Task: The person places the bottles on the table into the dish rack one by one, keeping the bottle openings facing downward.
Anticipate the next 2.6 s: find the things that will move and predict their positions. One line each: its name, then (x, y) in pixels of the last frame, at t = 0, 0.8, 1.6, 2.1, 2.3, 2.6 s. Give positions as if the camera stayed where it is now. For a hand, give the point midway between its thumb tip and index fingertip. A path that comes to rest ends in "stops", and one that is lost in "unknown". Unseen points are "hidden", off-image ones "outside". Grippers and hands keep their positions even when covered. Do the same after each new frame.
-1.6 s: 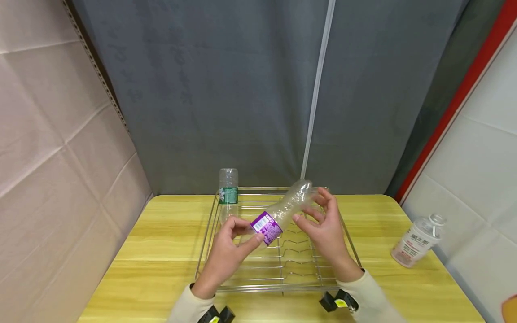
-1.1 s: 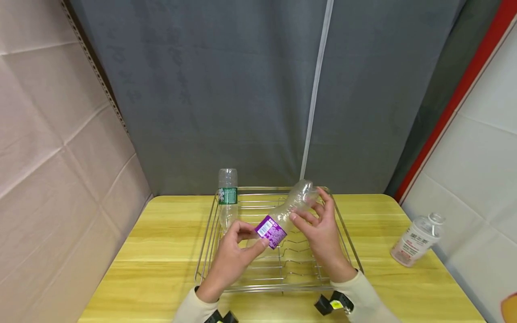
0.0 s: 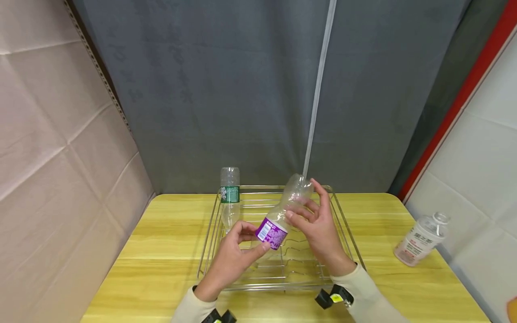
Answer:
clear bottle with purple label: (282, 218) (276, 213) (270, 202) (260, 197) (256, 195) (251, 195)
left hand: (263, 239) (244, 237) (219, 237) (210, 241) (208, 245) (205, 251)
right hand: (301, 197) (295, 190) (281, 176) (267, 171) (260, 170) (253, 170)

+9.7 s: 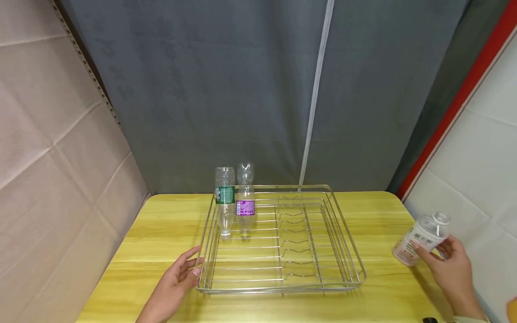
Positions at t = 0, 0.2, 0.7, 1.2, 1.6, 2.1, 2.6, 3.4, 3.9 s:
bottle with pink and white label: (421, 240) (420, 239) (419, 236) (412, 226) (401, 216) (387, 210) (369, 211) (328, 218) (304, 230)
left hand: (199, 259) (198, 260) (199, 259) (198, 257) (194, 255) (192, 250) (201, 246) (228, 243) (247, 243)
right hand: (430, 238) (427, 239) (425, 234) (420, 224) (408, 215) (393, 209) (375, 209) (330, 219) (306, 230)

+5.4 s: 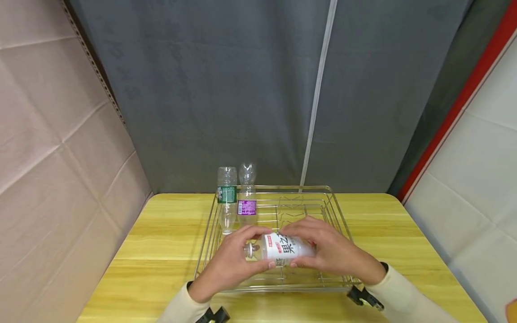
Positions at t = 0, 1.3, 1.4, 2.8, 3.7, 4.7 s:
bottle with pink and white label: (284, 246) (278, 235) (278, 233) (279, 226) (280, 224) (279, 204)
left hand: (274, 249) (258, 245) (258, 245) (259, 244) (260, 243) (242, 234)
right hand: (284, 252) (305, 213) (306, 211) (299, 212) (300, 210) (295, 187)

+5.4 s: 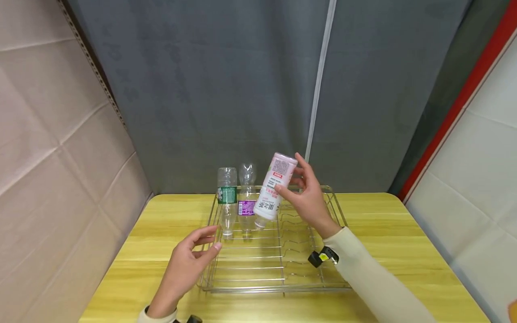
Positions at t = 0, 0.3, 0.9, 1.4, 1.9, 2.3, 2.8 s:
bottle with pink and white label: (274, 189) (271, 185) (264, 194) (266, 200) stops
left hand: (219, 236) (211, 239) (207, 247) (203, 248) stops
right hand: (286, 170) (279, 166) (267, 175) (269, 181) stops

